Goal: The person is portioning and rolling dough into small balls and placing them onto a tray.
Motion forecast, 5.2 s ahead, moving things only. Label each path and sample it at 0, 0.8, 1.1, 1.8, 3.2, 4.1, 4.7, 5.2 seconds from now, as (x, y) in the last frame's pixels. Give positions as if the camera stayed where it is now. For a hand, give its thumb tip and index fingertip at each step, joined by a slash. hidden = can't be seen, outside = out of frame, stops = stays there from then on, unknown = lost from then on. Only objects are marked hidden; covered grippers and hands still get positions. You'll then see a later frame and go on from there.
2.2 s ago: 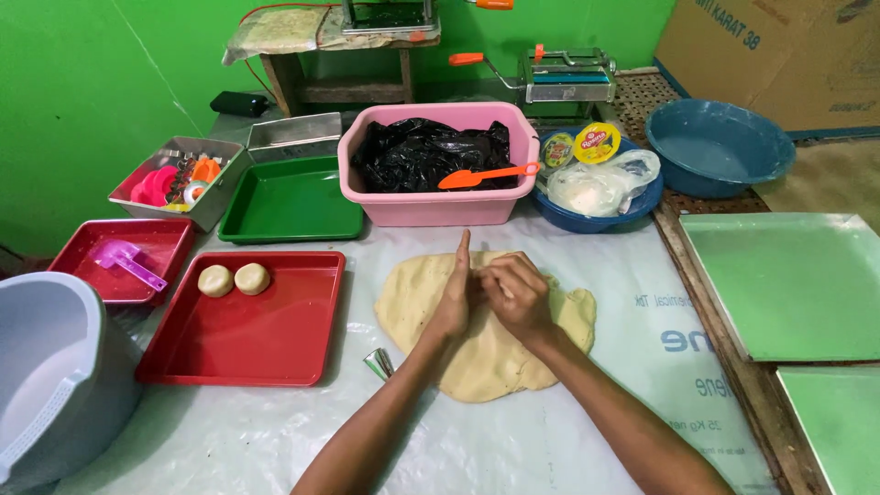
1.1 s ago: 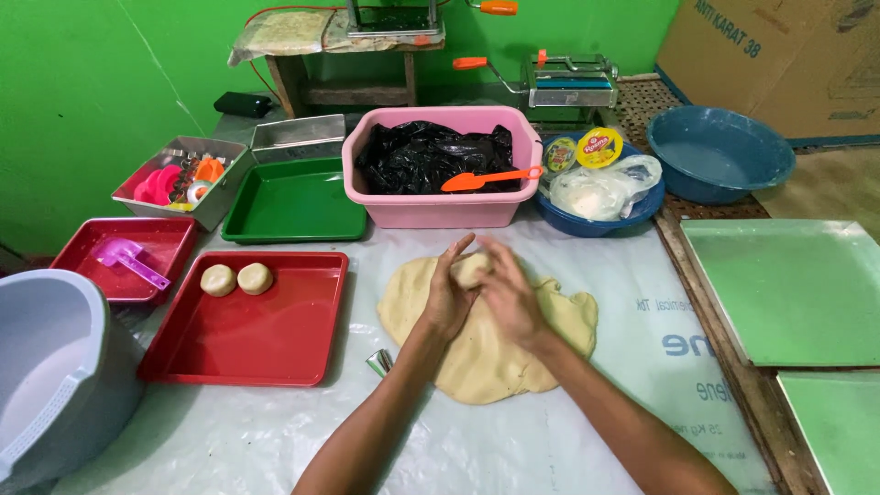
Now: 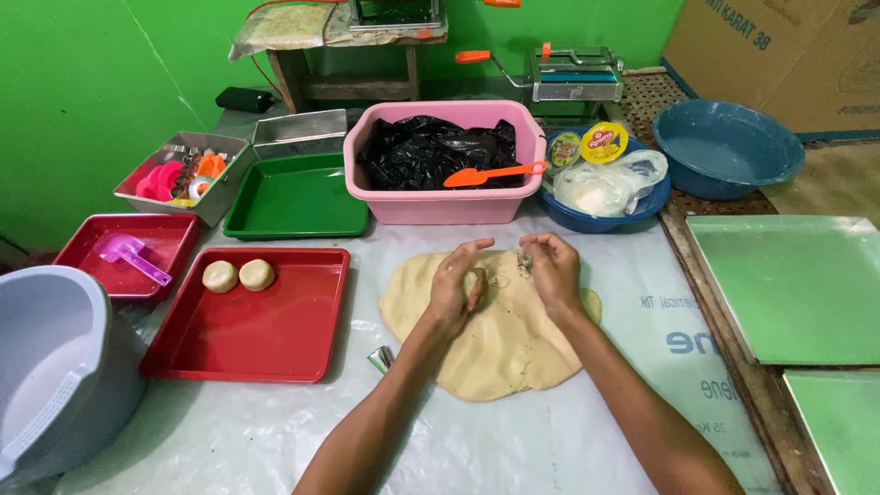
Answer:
left hand: (468, 244)/(491, 239) (496, 263)/(498, 244) (498, 264)/(500, 245) (503, 269)/(501, 246) (487, 275)/(479, 235) (482, 265)/(483, 241) (490, 264)/(487, 239) (485, 251)/(485, 237)
right hand: (526, 248)/(523, 240) (541, 283)/(538, 275) (549, 284)/(546, 273) (546, 263)/(542, 258) (525, 241)/(519, 234) (525, 241)/(515, 236) (525, 243)/(514, 238) (486, 279)/(484, 261)

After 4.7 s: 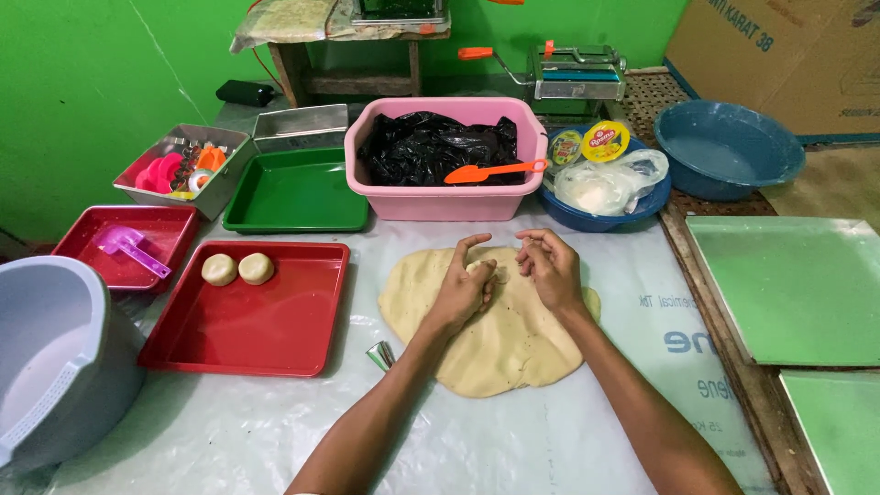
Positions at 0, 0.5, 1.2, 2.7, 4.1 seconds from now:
left hand: (492, 263)/(489, 238) (487, 250)/(487, 236) (486, 248)/(482, 237) (494, 260)/(496, 234) (495, 262)/(502, 260)
right hand: (527, 243)/(517, 237) (488, 278)/(486, 260) (492, 270)/(489, 266) (510, 254)/(510, 255) (510, 264)/(506, 254)

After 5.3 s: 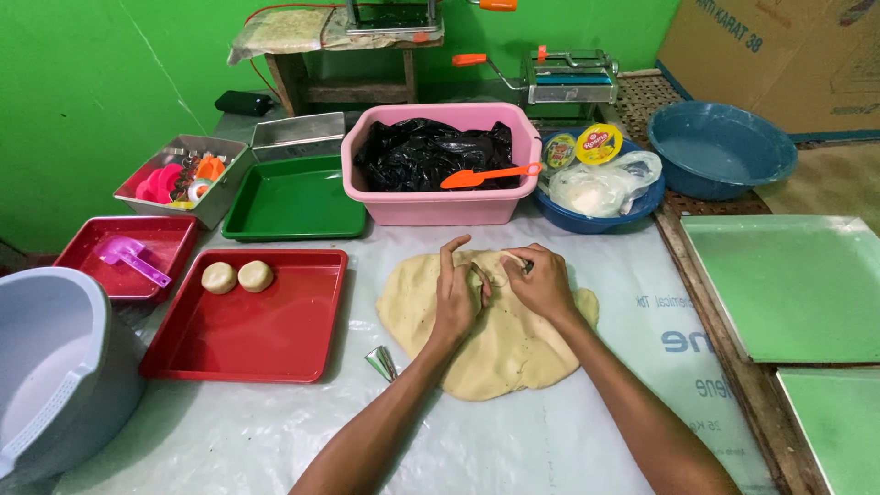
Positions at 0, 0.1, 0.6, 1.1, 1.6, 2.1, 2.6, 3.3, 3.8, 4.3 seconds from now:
small dough ball: (476, 283) (477, 283) (477, 282) (480, 281) (496, 282) (515, 283) (496, 281) (473, 278) stops
left hand: (467, 261)/(473, 240) (468, 265)/(471, 240) (472, 268)/(478, 242) (468, 251)/(473, 241) (446, 238)/(473, 235) (468, 254)/(471, 231) (477, 252)/(469, 229) (484, 259)/(474, 237) (484, 276)/(485, 247) (480, 272)/(481, 247)
right hand: (506, 262)/(504, 256) (507, 259)/(511, 257) (512, 262)/(512, 269) (518, 248)/(518, 233) (481, 271)/(468, 262) (528, 238)/(512, 289) (462, 288)/(458, 247) (536, 253)/(513, 250) (527, 257)/(508, 256) (521, 256)/(504, 255)

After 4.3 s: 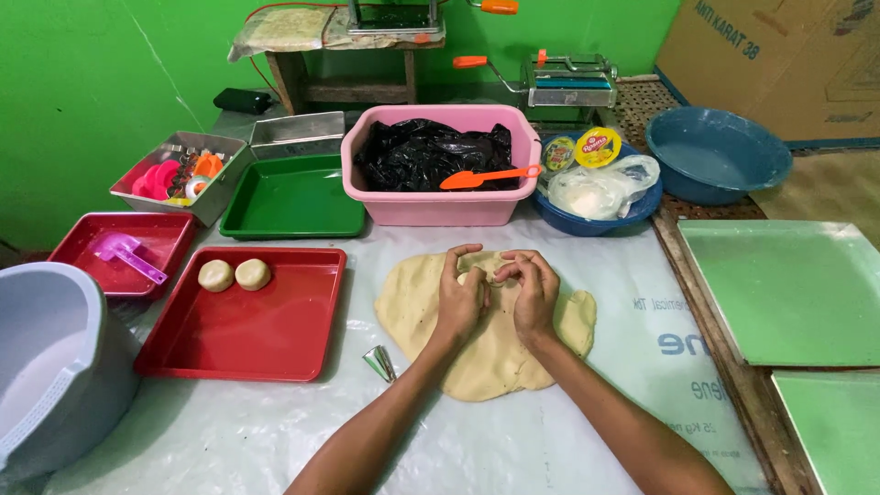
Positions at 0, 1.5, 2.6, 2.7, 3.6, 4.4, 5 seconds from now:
small dough ball: (472, 282) (485, 283) (486, 279) (488, 280) stops
left hand: (479, 273)/(480, 248) (481, 264)/(471, 238) (482, 257)/(467, 237) (485, 261)/(469, 240) (508, 270)/(475, 240) (499, 264)/(479, 239) (495, 264)/(478, 243)
right hand: (520, 257)/(503, 256) (502, 265)/(492, 254) (476, 293)/(480, 239) (479, 296)/(479, 238) (484, 287)/(479, 257) (479, 302)/(471, 268) (478, 302)/(472, 270)

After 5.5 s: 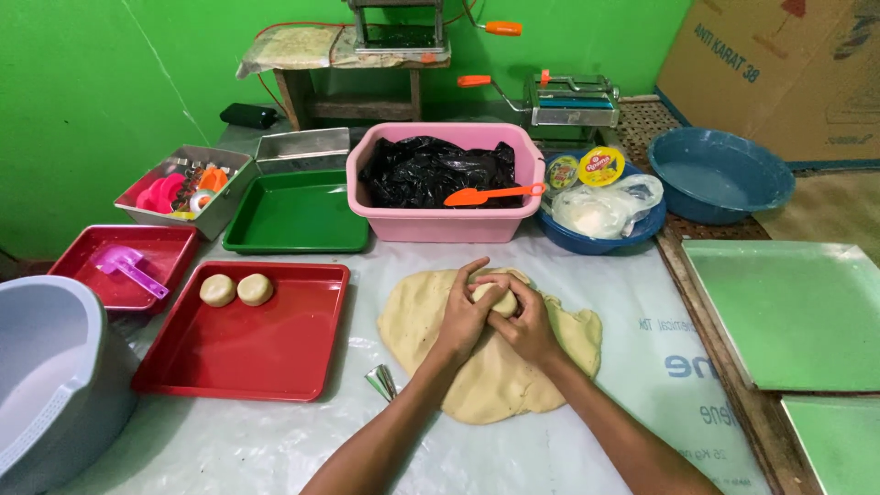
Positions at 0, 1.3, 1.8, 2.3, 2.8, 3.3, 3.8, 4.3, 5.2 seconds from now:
right hand: (487, 315)/(478, 281) (487, 315)/(477, 281) (483, 320)/(481, 271) (486, 306)/(492, 281) (488, 305)/(495, 288) (479, 319)/(475, 284) (485, 316)/(480, 265) (477, 315)/(488, 286) (480, 313)/(488, 275)

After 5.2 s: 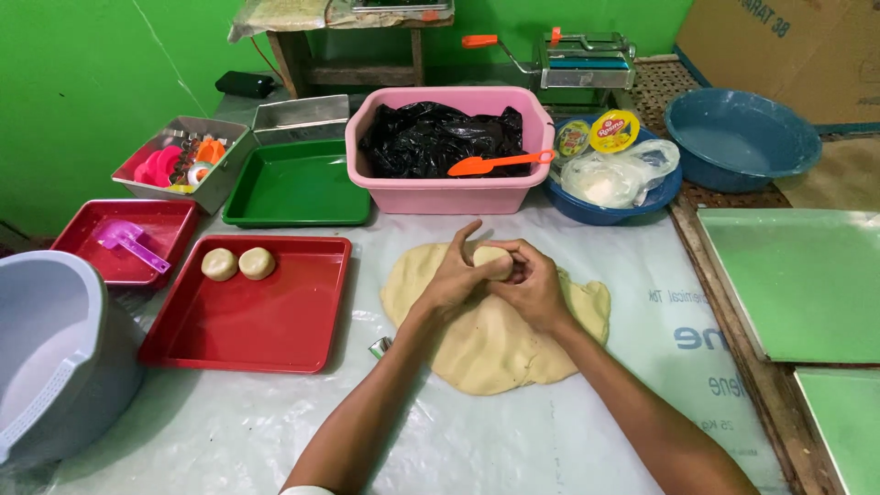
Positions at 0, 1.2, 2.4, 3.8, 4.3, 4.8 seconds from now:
small dough ball: (492, 261) (491, 265) (495, 259) hidden (478, 260) (475, 269)
left hand: (510, 264)/(482, 221) (510, 265)/(486, 221) (515, 270)/(495, 220) (511, 280)/(493, 221) (510, 277)/(487, 219) (479, 246)/(485, 216)
right hand: (480, 286)/(488, 247) (483, 284)/(487, 246) (482, 280)/(489, 243) (490, 274)/(465, 254) (495, 274)/(472, 246) (466, 290)/(473, 239)

